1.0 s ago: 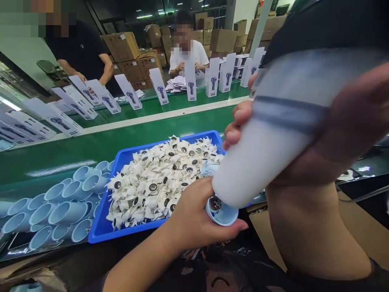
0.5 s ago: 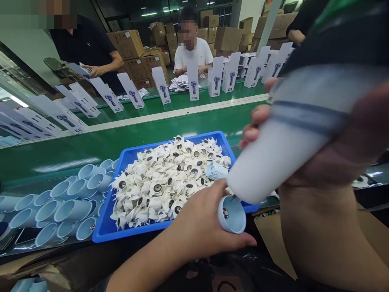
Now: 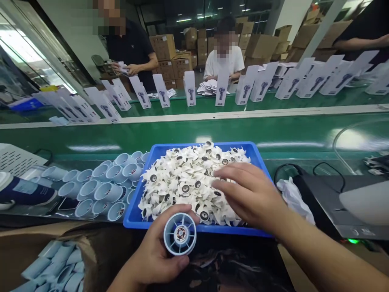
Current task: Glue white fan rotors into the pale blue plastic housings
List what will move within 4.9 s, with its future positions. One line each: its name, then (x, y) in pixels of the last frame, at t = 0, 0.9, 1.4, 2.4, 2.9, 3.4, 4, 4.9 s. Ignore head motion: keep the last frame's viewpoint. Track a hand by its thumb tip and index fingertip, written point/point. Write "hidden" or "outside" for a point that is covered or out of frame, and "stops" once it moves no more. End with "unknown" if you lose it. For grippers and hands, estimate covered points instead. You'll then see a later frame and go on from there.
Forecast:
white glue dispenser with green cap: (368, 203) (368, 203) (368, 203) hidden hidden outside outside (385, 148)
pale blue plastic housing: (180, 234) (169, 229) (174, 225) (187, 216) (171, 185) (184, 163) (197, 141) (197, 141)
pale blue plastic housing: hidden hidden hidden hidden hidden hidden (251, 198) (251, 224)
white fan rotor: hidden hidden hidden (190, 213) (171, 183) hidden hidden hidden
left hand: (188, 267)/(188, 209) (172, 252)/(175, 208) (180, 255)/(176, 210) (191, 218)/(189, 201) (184, 189)/(177, 167) (220, 117)/(219, 118) (246, 209)/(264, 177) (262, 246)/(255, 197)
right hand: (213, 187)/(209, 178) (214, 182)/(205, 181) (210, 180)/(205, 177) (188, 216)/(187, 219) unknown

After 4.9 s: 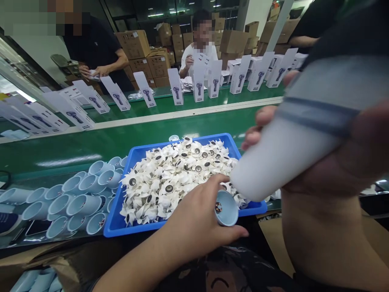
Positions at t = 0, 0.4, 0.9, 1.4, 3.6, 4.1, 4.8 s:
white glue dispenser with green cap: (307, 126) (312, 159) (312, 159) (312, 159) hidden hidden (309, 147)
pale blue plastic housing: (226, 208) (170, 211) (167, 224) (163, 217) (177, 136) stops
pale blue plastic housing: hidden hidden hidden hidden hidden (62, 176) (223, 227)
white fan rotor: hidden hidden hidden (197, 190) (177, 134) stops
left hand: (234, 226)/(226, 183) (180, 225)/(174, 198) (184, 243)/(175, 210) (180, 227)/(169, 200) (91, 178)/(97, 160) (81, 182)/(53, 163) (259, 251)/(233, 217)

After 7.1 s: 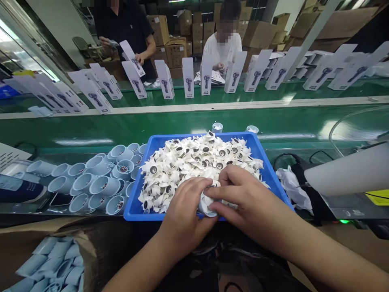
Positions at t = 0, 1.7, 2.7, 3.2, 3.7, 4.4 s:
white glue dispenser with green cap: (348, 170) (348, 170) hidden hidden (363, 158) hidden
pale blue plastic housing: (208, 202) (186, 129) stops
pale blue plastic housing: hidden hidden (255, 225) (223, 197) (159, 194) (152, 201)
white fan rotor: (210, 200) (186, 127) stops
left hand: (215, 204)/(215, 185) (126, 145)/(116, 139) (289, 241)/(264, 217) (236, 208)/(232, 176) (179, 192)/(166, 176) (169, 202)/(157, 182)

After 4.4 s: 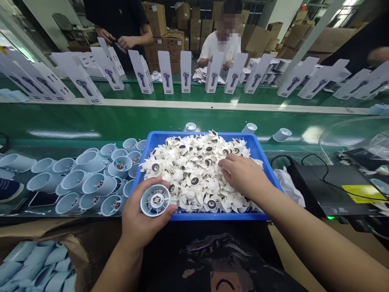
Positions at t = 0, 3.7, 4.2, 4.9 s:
pale blue plastic housing: (156, 200) (177, 126) stops
pale blue plastic housing: hidden (264, 222) (204, 201) (169, 209)
left hand: (174, 202)/(162, 181) (287, 233)/(272, 209) (222, 213)/(213, 173) (184, 215)/(175, 185)

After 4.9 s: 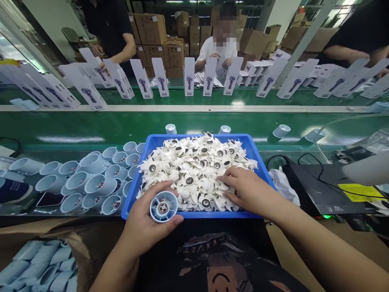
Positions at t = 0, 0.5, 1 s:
pale blue plastic housing: (163, 207) (162, 207) (194, 218)
white fan rotor: hidden (235, 180) (211, 199)
left hand: (177, 212)/(170, 184) (179, 214)/(167, 184) (202, 230)/(197, 194)
right hand: (226, 190)/(216, 180) (231, 182)/(226, 179) (213, 199)/(206, 192)

